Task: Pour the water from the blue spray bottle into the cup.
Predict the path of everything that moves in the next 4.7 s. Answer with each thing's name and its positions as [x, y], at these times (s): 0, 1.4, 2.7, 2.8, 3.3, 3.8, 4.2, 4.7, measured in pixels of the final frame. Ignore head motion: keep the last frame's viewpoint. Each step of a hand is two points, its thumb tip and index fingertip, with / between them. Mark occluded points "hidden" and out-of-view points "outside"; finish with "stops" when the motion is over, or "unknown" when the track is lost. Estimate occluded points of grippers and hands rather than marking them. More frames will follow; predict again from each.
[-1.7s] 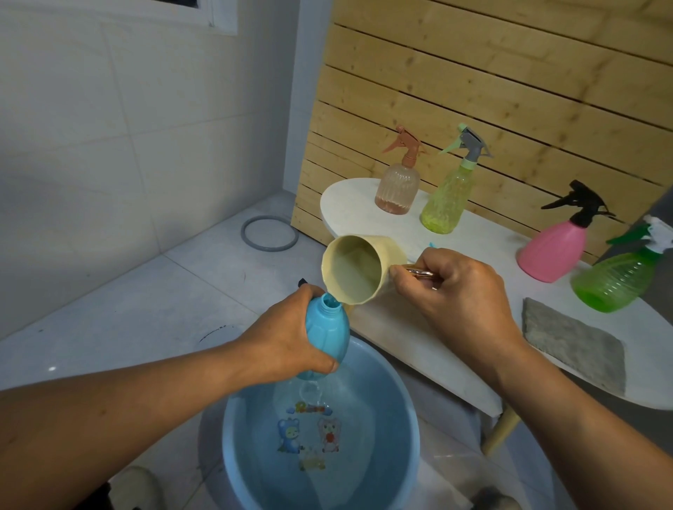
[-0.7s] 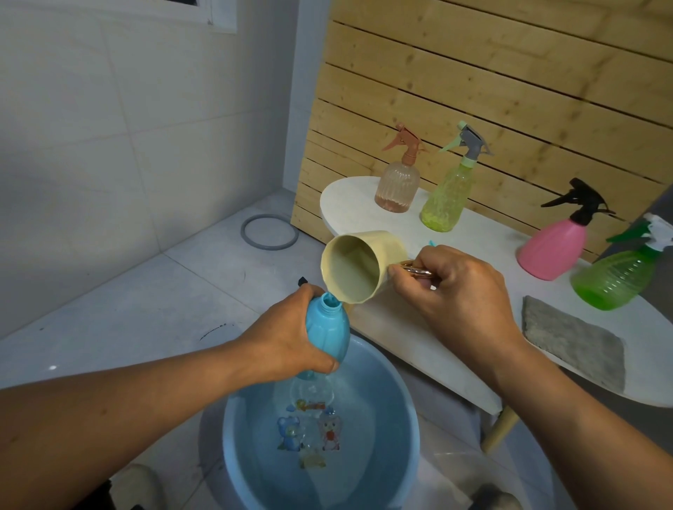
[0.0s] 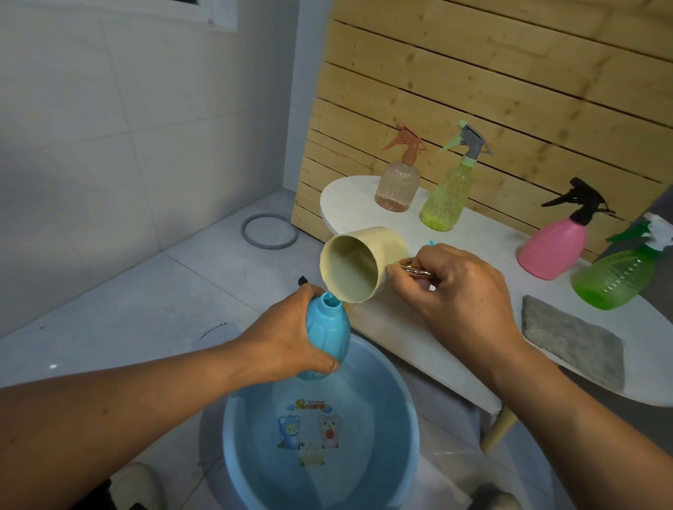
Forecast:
cream cup with gold ring handle: [361, 264] [360, 259] [357, 254] [358, 253] [388, 235] [472, 162] [371, 158] [354, 176]
blue spray bottle body: [328, 332] [328, 331] [328, 330] [328, 329] [331, 316] [333, 274] [344, 263] [347, 255]
left hand: [341, 365]/[333, 297] [343, 366]/[333, 296] [344, 364]/[334, 295] [344, 363]/[334, 294] [349, 354]/[335, 280] [357, 309]/[338, 246] [368, 300]/[345, 239] [372, 288]/[347, 233]
right hand: [393, 267]/[429, 295] [391, 267]/[424, 290] [389, 266]/[416, 284] [388, 265]/[416, 285] [425, 236]/[424, 274] [502, 193]/[476, 213] [402, 181]/[392, 198] [385, 200]/[379, 214]

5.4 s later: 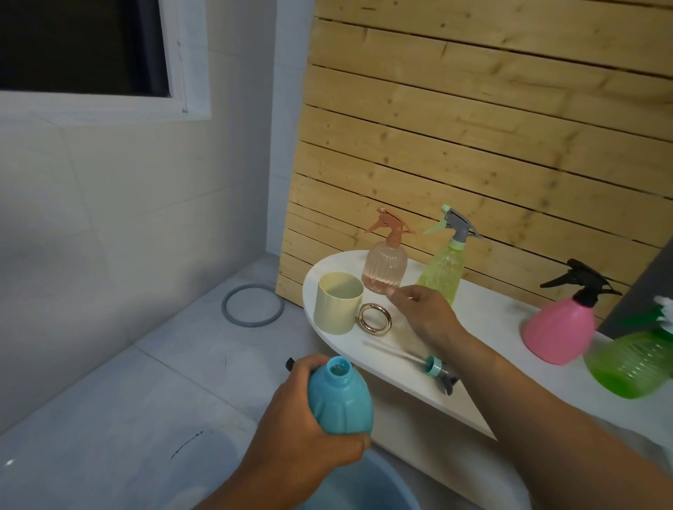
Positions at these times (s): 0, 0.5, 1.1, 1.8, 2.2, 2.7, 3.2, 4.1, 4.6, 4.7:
blue spray bottle body: [340, 400] [357, 390] [347, 398] [327, 403] [323, 402] [337, 405] [339, 410] [345, 414] [345, 418] [344, 419]
blue and grey spray head: [443, 373] [434, 369] [451, 339] [416, 269] [388, 279] [335, 355] [336, 364] [341, 347] [355, 345] [363, 342]
left hand: [372, 446]/[338, 368] [387, 426]/[353, 354] [378, 439]/[345, 364] [354, 436]/[321, 364] [350, 435]/[318, 364] [366, 443]/[338, 365] [372, 449]/[343, 374] [379, 449]/[351, 371] [382, 452]/[357, 379] [387, 448]/[360, 383]
right hand: [390, 284]/[392, 295] [418, 344]/[455, 364] [437, 317]/[448, 329] [393, 250]/[418, 238] [360, 270]/[382, 244] [327, 357]/[330, 327] [352, 383]/[323, 337] [339, 375]/[337, 352] [328, 382]/[348, 359] [327, 376]/[364, 363]

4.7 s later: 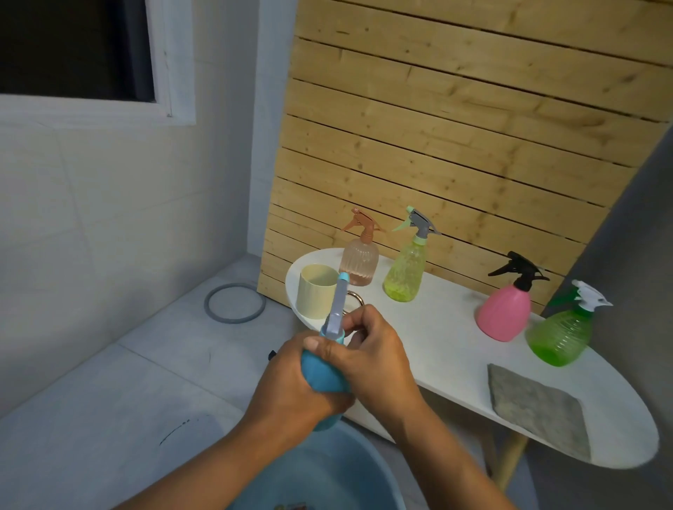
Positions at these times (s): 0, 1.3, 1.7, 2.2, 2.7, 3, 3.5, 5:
blue spray bottle body: [323, 375] [313, 356] [315, 356] [323, 368] [322, 366] [318, 363] [308, 358] [370, 331]
blue and grey spray head: [338, 307] [325, 296] [327, 299] [328, 320] [321, 304] [332, 303] [320, 302] [381, 273]
left hand: [358, 396]/[336, 346] [345, 373]/[309, 324] [346, 373]/[310, 322] [351, 393]/[329, 334] [352, 392]/[331, 341] [356, 379]/[330, 331] [322, 348]/[303, 336] [407, 335]/[381, 309]
right hand: [309, 337]/[339, 330] [349, 326]/[344, 334] [373, 306]/[346, 320] [328, 334]/[314, 318] [322, 332]/[318, 316] [315, 333]/[323, 311] [298, 330]/[302, 318] [371, 294]/[370, 286]

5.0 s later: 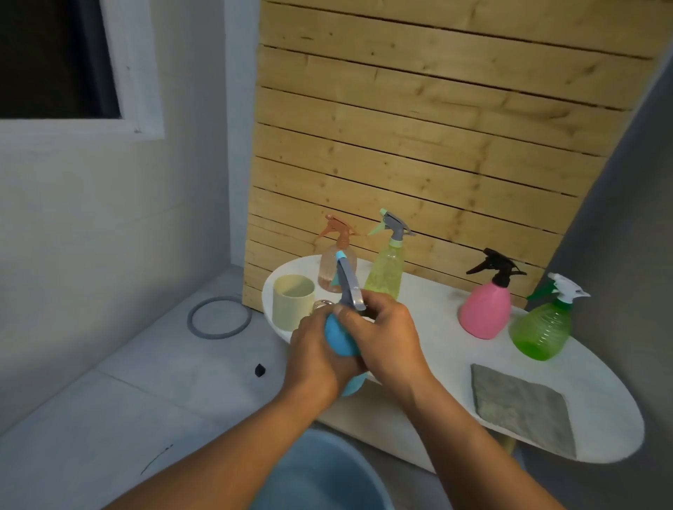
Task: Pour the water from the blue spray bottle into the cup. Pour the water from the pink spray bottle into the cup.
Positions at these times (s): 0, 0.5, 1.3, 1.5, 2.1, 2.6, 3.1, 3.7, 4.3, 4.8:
blue spray bottle body: [341, 342] [379, 322] [398, 331] [397, 333] [403, 332] [439, 290] stops
blue and grey spray head: [348, 282] [390, 279] [412, 281] [412, 281] [413, 276] [445, 237] [443, 246] stops
left hand: [378, 344]/[353, 318] [404, 319]/[379, 308] [419, 347]/[382, 305] [419, 354]/[392, 308] [430, 357]/[397, 309] [438, 319]/[422, 288] [430, 330]/[435, 307] [438, 330]/[436, 305] [434, 328]/[427, 300] [437, 316]/[421, 287]
right hand: [338, 304]/[338, 295] [385, 297]/[384, 294] [404, 299]/[404, 301] [404, 300]/[409, 306] [405, 287]/[411, 290] [443, 246]/[449, 245] [444, 247]/[447, 244] [448, 250]/[450, 245] [448, 248]/[458, 234] [495, 267]/[498, 259]

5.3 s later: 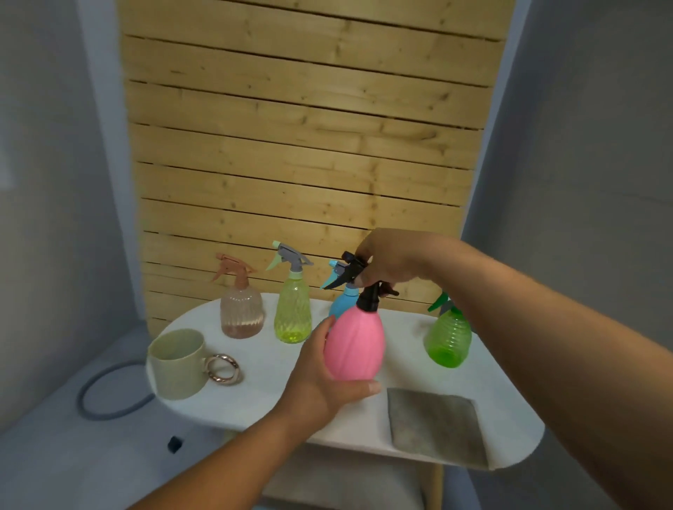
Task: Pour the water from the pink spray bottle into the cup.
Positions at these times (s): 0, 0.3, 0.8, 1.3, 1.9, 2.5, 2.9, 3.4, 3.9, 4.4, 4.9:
cream cup with gold ring handle: [178, 363] [178, 363] [178, 363] [178, 363] [178, 363] [178, 363] [178, 363] [178, 363] [178, 363] [178, 364] [141, 388]
pink spray bottle body: [354, 345] [279, 404] outside outside outside [196, 499] [166, 476] [160, 483] [163, 484] [163, 488] outside
black spray head: [361, 277] [275, 350] [201, 484] [217, 488] [226, 484] [229, 445] [310, 404] [317, 411] [283, 429] stops
left hand: [381, 385]/[342, 317] [312, 456]/[268, 356] outside/[153, 453] outside/[146, 472] outside/[169, 487] [136, 474]/outside [114, 490]/[167, 489] outside/[169, 467] outside/[160, 449] outside/[150, 456] outside/[117, 484]
right hand: [355, 281]/[361, 277] [290, 328]/[300, 324] [220, 486]/[234, 471] [231, 454]/[243, 460] [242, 460]/[251, 455] [253, 429]/[256, 414] [316, 380]/[317, 389] [323, 402]/[335, 413] [308, 367]/[316, 361] [202, 363]/[222, 367] [185, 374]/[192, 395]

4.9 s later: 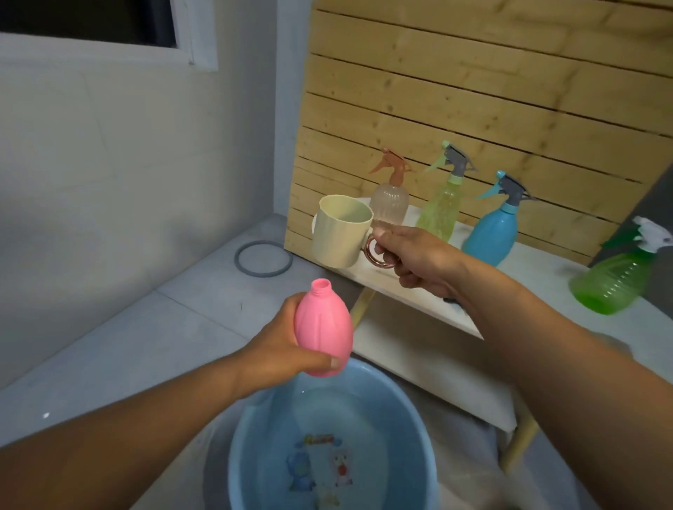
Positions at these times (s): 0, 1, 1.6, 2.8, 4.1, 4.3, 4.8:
cream cup with gold ring handle: [341, 231] [365, 426] [338, 436] [384, 312] [365, 317] stops
pink spray bottle body: [323, 328] [298, 420] [300, 409] [324, 365] [323, 366] stops
left hand: [339, 360]/[317, 293] [308, 457]/[293, 388] [312, 445]/[295, 379] [330, 402]/[329, 325] [329, 408]/[330, 330] [329, 409]/[330, 331] [326, 414]/[331, 334]
right hand: [376, 229]/[378, 247] [383, 441]/[375, 428] [359, 442]/[358, 459] [413, 297]/[454, 315] [402, 302]/[428, 327] [402, 301]/[427, 327] [402, 307]/[427, 332]

